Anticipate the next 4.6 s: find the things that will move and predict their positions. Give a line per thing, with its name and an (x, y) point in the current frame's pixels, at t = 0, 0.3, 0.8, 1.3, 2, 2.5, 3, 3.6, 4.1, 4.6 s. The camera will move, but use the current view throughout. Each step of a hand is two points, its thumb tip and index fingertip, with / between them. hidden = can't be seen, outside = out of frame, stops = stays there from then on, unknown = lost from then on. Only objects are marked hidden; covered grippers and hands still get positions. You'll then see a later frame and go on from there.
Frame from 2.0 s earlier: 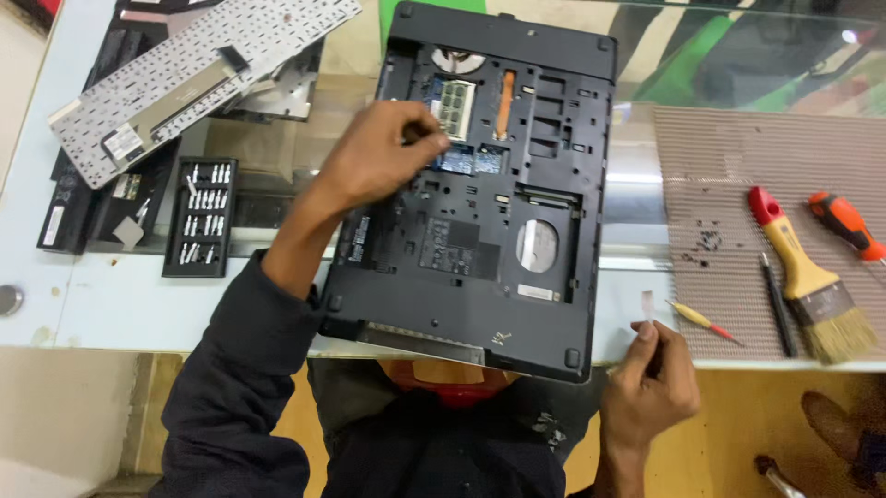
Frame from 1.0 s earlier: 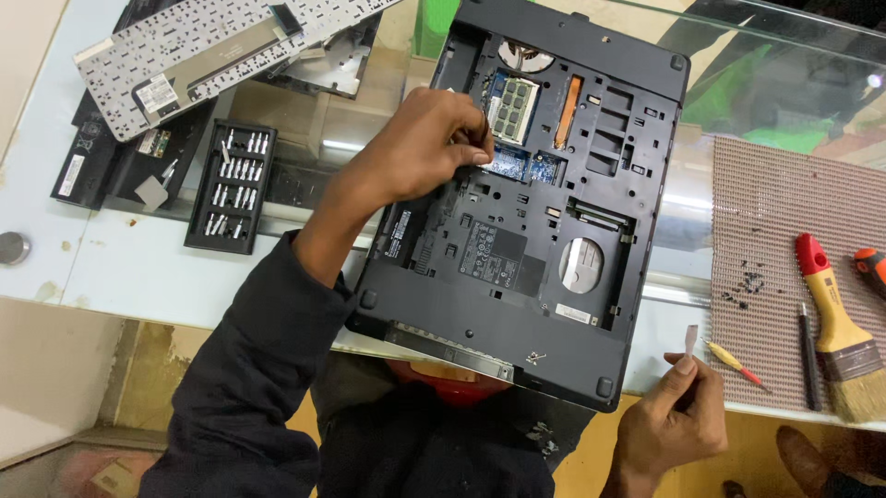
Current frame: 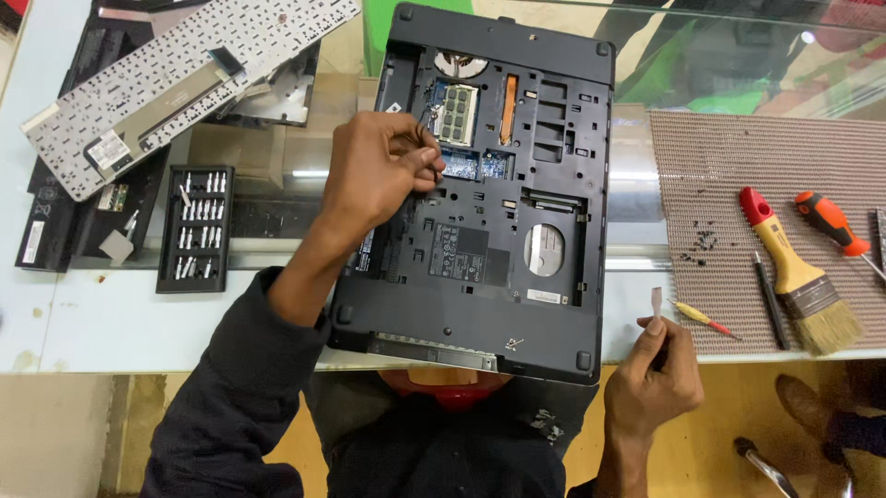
thin black antenna cable: (429, 142) (431, 146) (427, 139) (428, 156) (425, 147) (427, 156) (415, 147) (420, 158) (429, 154) (429, 157)
left hand: (438, 156)/(441, 154) (429, 172)/(436, 163) (430, 170)/(423, 174) (420, 188)/(423, 194) (429, 164)/(412, 176) (426, 175)/(434, 182) (424, 179)/(428, 183) (428, 219)/(430, 203) (437, 189)/(434, 179) (421, 182)/(419, 190)

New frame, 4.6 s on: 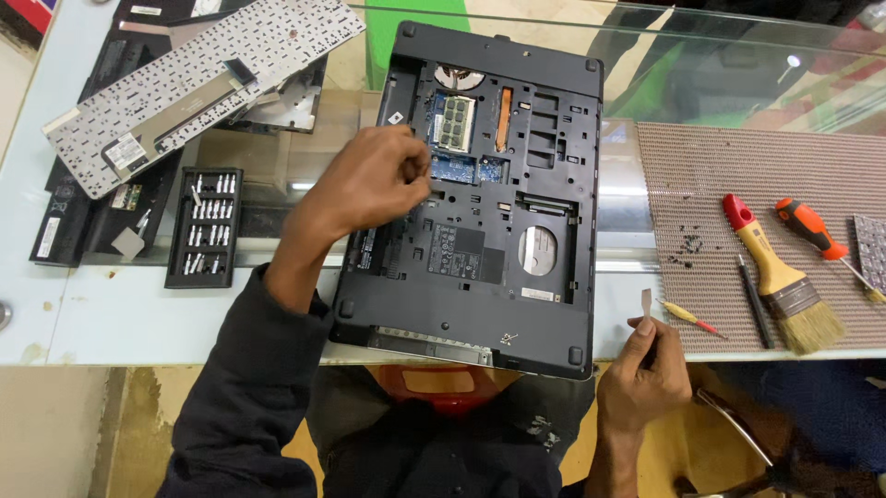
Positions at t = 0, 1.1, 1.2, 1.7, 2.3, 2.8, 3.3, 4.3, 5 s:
flat metal pry tool: (647, 310) (647, 311) (646, 310) (646, 310) (641, 310) (631, 397) (603, 398) (551, 392) (507, 398)
left hand: (422, 184)/(420, 191) (428, 180)/(427, 178) (428, 182)/(423, 184) (429, 194)/(429, 195) (420, 141)/(419, 135) (504, 286)/(522, 248) (533, 373)/(555, 303) (478, 365)/(518, 302) (474, 325)/(496, 297)
right hand: (652, 324)/(634, 323) (652, 326)/(634, 323) (652, 325)/(634, 323) (652, 325)/(635, 326) (647, 325)/(632, 325) (631, 410)/(632, 393) (613, 408)/(619, 400) (559, 403)/(590, 429) (516, 417)/(519, 424)

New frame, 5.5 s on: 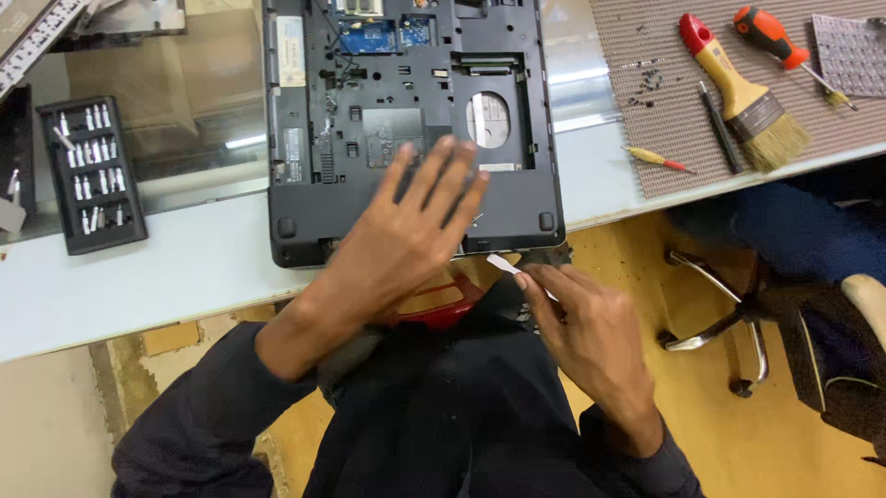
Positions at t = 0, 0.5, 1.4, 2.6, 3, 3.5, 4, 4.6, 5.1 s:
flat metal pry tool: (509, 268) (513, 264) (507, 250) (523, 251) (516, 259) (512, 254) (516, 255) (526, 244) (465, 254)
left hand: (450, 218)/(482, 176) (464, 230)/(495, 185) (465, 215)/(494, 183) (463, 231)/(493, 194) (465, 235)/(495, 196) (464, 232)/(492, 199) (462, 233)/(498, 205) (442, 276)/(481, 243) (205, 261)/(237, 239)
right hand: (520, 283)/(523, 276) (526, 273)/(548, 293) (515, 253)/(559, 263) (553, 256)/(532, 251) (528, 259)/(543, 279) (576, 263)/(532, 255) (542, 259)/(522, 264) (553, 246)/(537, 248) (487, 260)/(466, 254)

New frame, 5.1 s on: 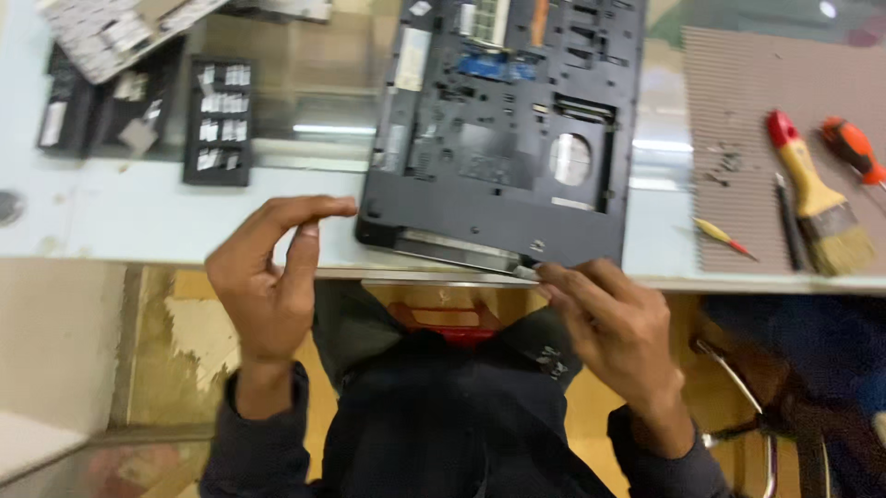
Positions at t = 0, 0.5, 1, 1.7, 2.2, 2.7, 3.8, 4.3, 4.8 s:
flat metal pry tool: (532, 274) (399, 249) hidden hidden hidden hidden (426, 260) (427, 260) (437, 258)
left hand: (317, 217)/(347, 205) (346, 258)/(343, 217) (394, 185)/(400, 201) (373, 210)/(387, 199) (363, 240)/(396, 177) (372, 243)/(393, 181) (368, 248)/(397, 203) (369, 249)/(397, 203) (365, 235)/(394, 203)
right hand: (551, 285)/(533, 275) (432, 262)/(410, 243) (419, 274)/(409, 260) (427, 322)/(380, 255) (399, 284)/(402, 274) (420, 302)/(398, 253) (472, 284)/(445, 257) (466, 283)/(446, 258) (423, 304)/(460, 265)

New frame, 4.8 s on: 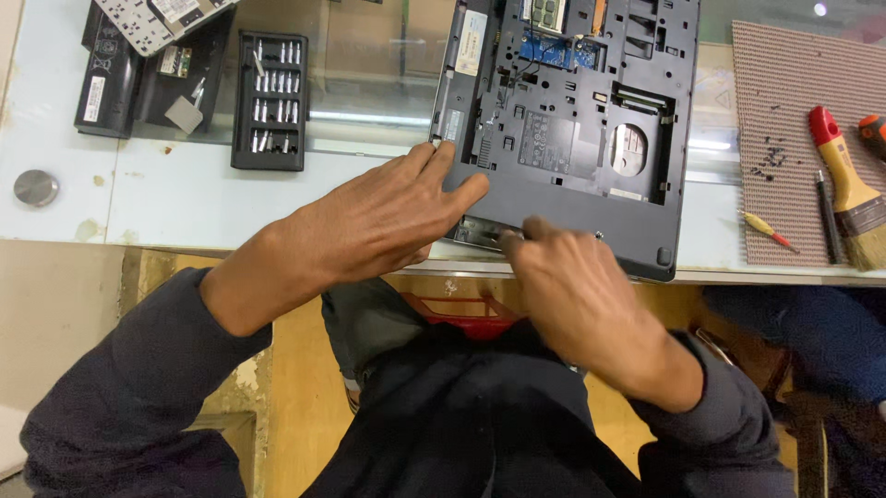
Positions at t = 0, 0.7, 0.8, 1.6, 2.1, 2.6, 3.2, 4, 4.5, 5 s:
flat metal pry tool: (496, 248) hidden hidden (495, 262) (482, 255) (491, 262) (475, 257) (476, 258) (491, 266) (547, 286)
left hand: (425, 223)/(463, 190) (425, 236)/(458, 191) (428, 240)/(455, 191) (475, 231)/(502, 174) (473, 216)/(477, 186) (473, 221)/(478, 183) (476, 214)/(475, 191) (476, 230)/(494, 197) (467, 232)/(495, 191) (524, 259)/(559, 185)
right hand: (482, 294)/(518, 255) (515, 281)/(497, 233) (528, 289)/(497, 238) (498, 268)/(501, 266) (501, 266)/(500, 280) (493, 280)/(515, 282) (483, 263)/(481, 294) (486, 268)/(484, 289) (510, 284)/(496, 312) (558, 297)/(544, 320)

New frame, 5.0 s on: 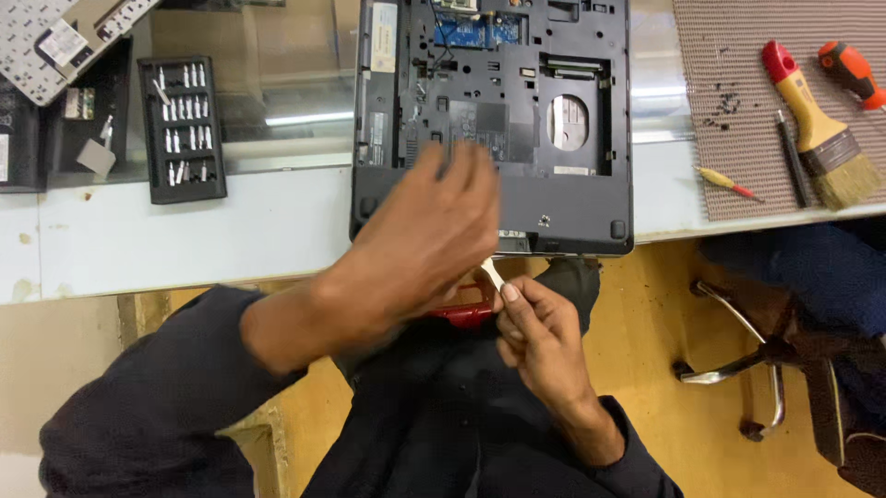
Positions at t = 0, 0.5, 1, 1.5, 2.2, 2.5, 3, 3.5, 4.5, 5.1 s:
black laptop with open underside: (491, 75) (491, 75) (491, 75) (491, 75) (491, 75) (491, 75) (491, 75) (491, 75) (499, 76) (462, 95)
flat metal pry tool: (496, 278) (501, 288) (525, 285) (544, 273) (533, 259) (534, 269) (527, 272) (540, 268) (603, 208) (533, 249)
left hand: (467, 255)/(489, 174) (494, 224)/(509, 173) (498, 216)/(501, 187) (502, 220)/(502, 189) (489, 215)/(499, 192) (495, 219)/(498, 193) (494, 219)/(499, 192) (487, 217)/(501, 188) (461, 241)/(424, 186) (326, 211)/(315, 164)
right hand: (508, 288)/(498, 313) (509, 289)/(504, 315) (536, 298)/(522, 320) (558, 279)/(565, 303) (538, 257)/(590, 288) (537, 276)/(548, 305) (537, 284)/(564, 319) (552, 277)/(592, 305) (558, 270)/(599, 180) (505, 298)/(553, 232)

